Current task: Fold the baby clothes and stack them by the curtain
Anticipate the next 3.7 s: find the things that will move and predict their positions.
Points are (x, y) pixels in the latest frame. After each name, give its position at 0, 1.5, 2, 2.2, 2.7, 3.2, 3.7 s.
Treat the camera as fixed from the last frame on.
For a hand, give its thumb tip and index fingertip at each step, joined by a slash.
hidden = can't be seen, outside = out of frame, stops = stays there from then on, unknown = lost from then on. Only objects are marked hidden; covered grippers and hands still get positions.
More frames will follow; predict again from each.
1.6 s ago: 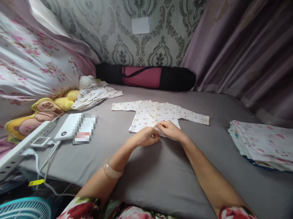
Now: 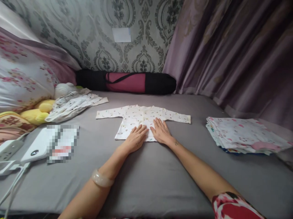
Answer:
left hand: (147, 135)/(149, 130) (141, 131)/(132, 122) (143, 132)/(134, 123) (131, 124)/(130, 125) (118, 122)/(120, 119) (131, 128)/(135, 123) (146, 137)/(145, 127)
right hand: (151, 128)/(154, 120) (130, 116)/(131, 112) (129, 110)/(132, 106) (129, 110)/(132, 106) (122, 123)/(125, 116) (141, 128)/(144, 120) (149, 126)/(152, 119)

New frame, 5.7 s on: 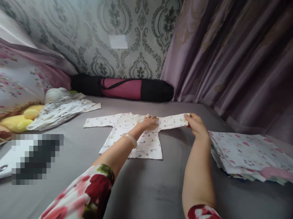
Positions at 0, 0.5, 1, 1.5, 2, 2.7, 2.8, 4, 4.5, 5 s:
left hand: (158, 125)/(160, 121) (154, 115)/(155, 116) unknown
right hand: (184, 115)/(183, 115) (168, 109)/(168, 108) (163, 109)/(156, 108) (153, 119)/(155, 115) (150, 122)/(154, 117) (133, 123)/(135, 118) (131, 124)/(133, 117) (131, 120)/(135, 114) (130, 120)/(133, 115) (126, 120)/(127, 115)

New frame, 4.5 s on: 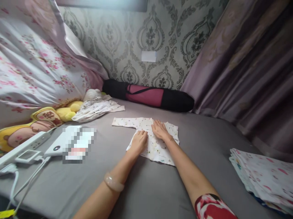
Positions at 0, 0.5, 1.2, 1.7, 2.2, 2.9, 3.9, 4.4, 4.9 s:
left hand: (146, 137)/(149, 136) (147, 138)/(148, 137) (147, 138)/(147, 137) (147, 138)/(147, 137) (146, 139)/(147, 137) (144, 138)/(146, 137) (135, 136)/(133, 136) (134, 133)/(133, 135) unknown
right hand: (152, 125)/(153, 121) (148, 124)/(148, 119) (156, 124)/(160, 121) (165, 126)/(169, 123) (168, 130)/(172, 126) (162, 144)/(165, 136) (150, 151)/(150, 140) (140, 129)/(140, 134) (113, 120)/(115, 121)

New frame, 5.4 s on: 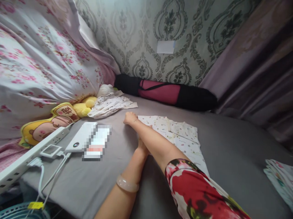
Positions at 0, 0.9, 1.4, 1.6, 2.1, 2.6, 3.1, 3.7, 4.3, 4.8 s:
left hand: (154, 133)/(153, 127) (160, 137)/(159, 131) (162, 140)/(161, 134) (162, 140)/(162, 135) (161, 139)/(163, 138) (162, 140)/(161, 136) (155, 136)/(160, 134) (148, 132)/(151, 130) (145, 130)/(148, 127) (152, 133)/(156, 128)
right hand: (126, 124)/(126, 119) (169, 115)/(165, 109) (183, 128)/(181, 121) (183, 133)/(181, 125) (177, 130)/(176, 124) (166, 130)/(165, 124) (158, 125)/(158, 119) (155, 123)/(156, 118) (149, 128)/(152, 122) (163, 128)/(165, 122)

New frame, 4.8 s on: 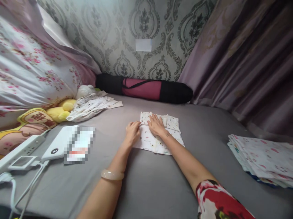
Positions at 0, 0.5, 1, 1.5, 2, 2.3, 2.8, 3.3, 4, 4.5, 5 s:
white patterned long-sleeved baby shirt: (158, 132) (158, 132) (158, 132) (158, 132) (158, 132) (159, 134) (160, 133) (161, 132) (159, 132) (160, 132) (163, 146)
left hand: (138, 128)/(141, 123) (141, 131)/(144, 126) (140, 130)/(140, 125) (138, 132)/(136, 132) (141, 138)/(137, 129) (143, 140)/(142, 138) (141, 143)/(144, 134) (144, 132)/(141, 135) (142, 134)/(142, 133) (142, 137)/(143, 137) (139, 154)/(141, 153)
right hand: (148, 121)/(150, 116) (156, 122)/(158, 117) (164, 123)/(167, 118) (167, 133)/(168, 125) (158, 149)/(155, 138) (157, 152)/(153, 142) (170, 160)/(163, 148) (173, 155)/(164, 145) (180, 151)/(169, 140) (190, 152)/(172, 143) (200, 167)/(180, 160)

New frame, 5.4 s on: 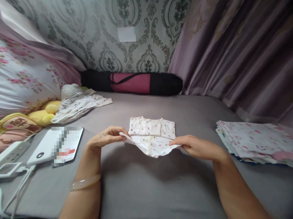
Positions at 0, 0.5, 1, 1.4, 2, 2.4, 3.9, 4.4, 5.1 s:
white patterned long-sleeved baby shirt: (152, 137) (152, 130) stops
left hand: (127, 139)/(129, 139) (134, 120)/(133, 121) (133, 126)/(134, 122) (131, 125)/(134, 119) (131, 123)/(132, 119) (152, 130)/(151, 122) (150, 129)/(149, 122) (147, 128)/(146, 121) (138, 126)/(134, 120)
right hand: (182, 147)/(169, 147) (176, 127)/(170, 126) (174, 127)/(171, 121) (175, 125)/(170, 123) (172, 127)/(169, 122) (156, 132)/(152, 123) (156, 133)/(155, 123) (157, 132)/(157, 123) (163, 130)/(166, 122)

